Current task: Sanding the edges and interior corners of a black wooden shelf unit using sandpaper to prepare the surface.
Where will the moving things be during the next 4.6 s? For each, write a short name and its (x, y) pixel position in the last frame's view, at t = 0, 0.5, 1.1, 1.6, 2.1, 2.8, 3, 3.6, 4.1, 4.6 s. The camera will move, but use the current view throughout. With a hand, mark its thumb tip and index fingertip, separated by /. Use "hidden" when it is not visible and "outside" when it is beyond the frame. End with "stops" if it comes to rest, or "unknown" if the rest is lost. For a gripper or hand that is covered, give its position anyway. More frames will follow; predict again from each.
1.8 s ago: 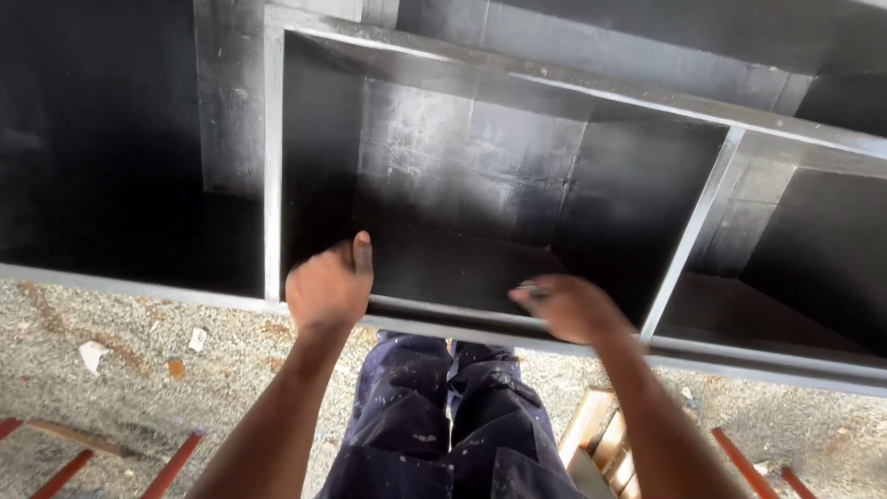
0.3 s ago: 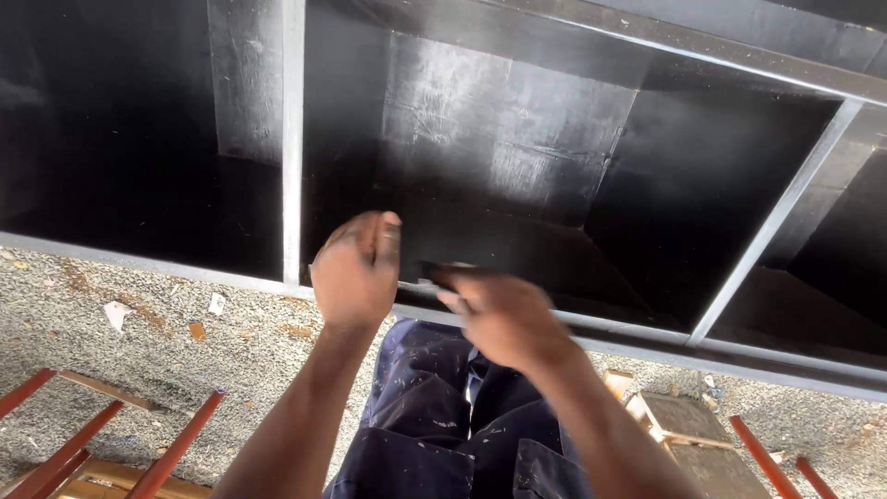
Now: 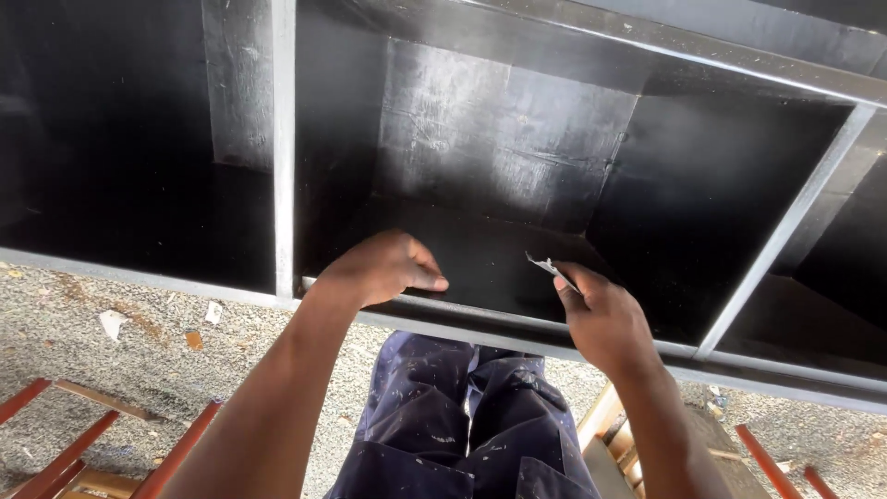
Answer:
folded gray sandpaper piece: (553, 272) (523, 258) (525, 242) (524, 240) (527, 241) (526, 241) (525, 242) (524, 242) (517, 238) (490, 261)
left hand: (444, 286)/(441, 286) (462, 283)/(442, 286) (461, 279)/(445, 283) (460, 283)/(448, 282) (459, 301)/(433, 303) (467, 317)/(442, 306) (456, 311)/(438, 310) (460, 313)/(439, 291) (555, 305)/(525, 308) (458, 239)/(456, 244)
right hand: (561, 279)/(551, 263) (532, 264)/(523, 253) (538, 247)/(534, 241) (536, 248)/(533, 245) (539, 251)/(534, 248) (542, 254)/(532, 252) (538, 254)/(531, 254) (537, 253)/(530, 253) (530, 242)/(524, 252) (500, 273)/(515, 272)

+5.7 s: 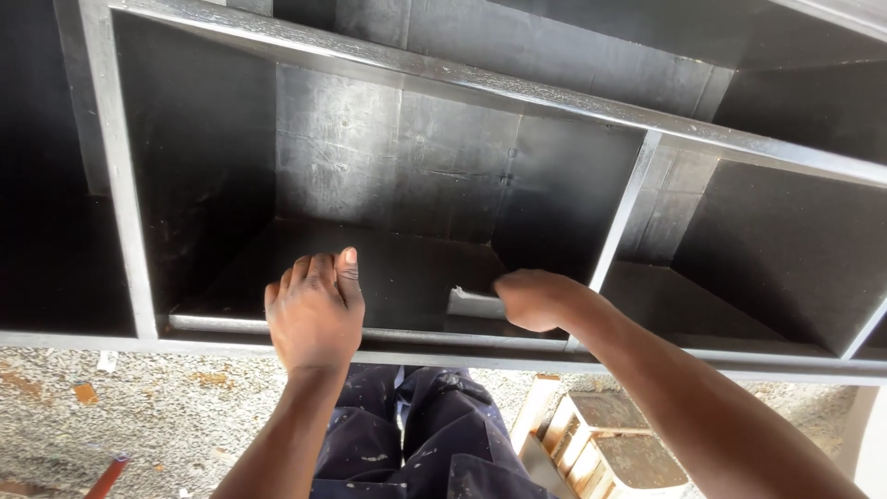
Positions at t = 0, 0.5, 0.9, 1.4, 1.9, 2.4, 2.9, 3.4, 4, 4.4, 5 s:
folded gray sandpaper piece: (475, 304) (492, 302) (483, 298) (455, 297) (474, 302) (490, 306) (444, 303) (388, 301) (396, 300) (226, 306) (362, 291)
left hand: (349, 253)/(339, 275) (348, 250)/(337, 274) (344, 251)/(339, 276) (342, 251)/(338, 275) (352, 251)/(339, 270) (354, 257)/(337, 270) (346, 255)/(333, 268) (345, 259)/(333, 267) (292, 273)/(300, 281) (113, 240)/(148, 244) (66, 159)/(167, 184)
right hand: (518, 299)/(512, 310) (526, 316)/(533, 313) (521, 303)/(512, 300) (505, 301)/(484, 292) (518, 317)/(503, 301) (532, 317)/(515, 305) (481, 305)/(472, 292) (417, 314)/(408, 300) (448, 315)/(434, 290) (229, 317)/(251, 302) (371, 301)/(384, 285)

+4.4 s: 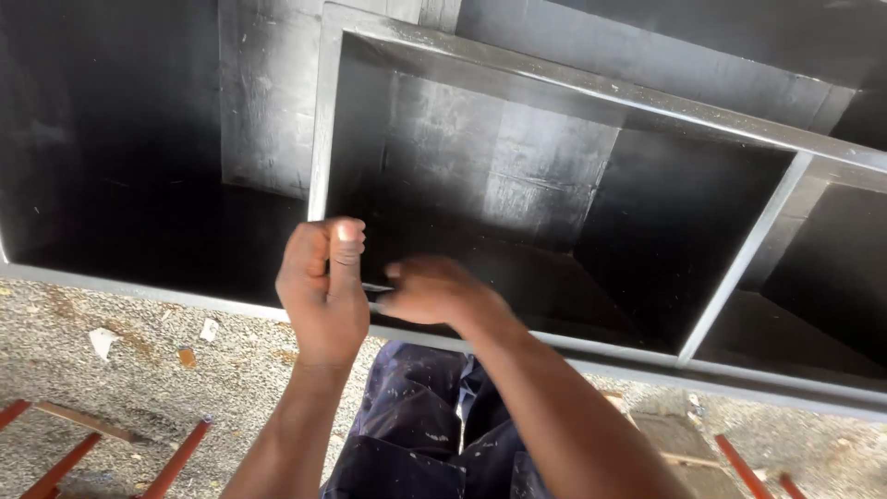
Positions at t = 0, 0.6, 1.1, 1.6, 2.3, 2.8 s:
folded gray sandpaper piece: (377, 291) (493, 288) (543, 302) (629, 274) (598, 310) (545, 299)
left hand: (346, 226)/(363, 232) (333, 158)/(381, 181) (435, 265)/(403, 285) (590, 327)/(556, 323) (537, 311)/(516, 314) (451, 269)/(419, 308)
right hand: (385, 300)/(392, 289) (505, 298)/(509, 285) (552, 309)/(550, 316) (638, 280)/(627, 262) (618, 313)/(610, 307) (550, 307)/(559, 313)

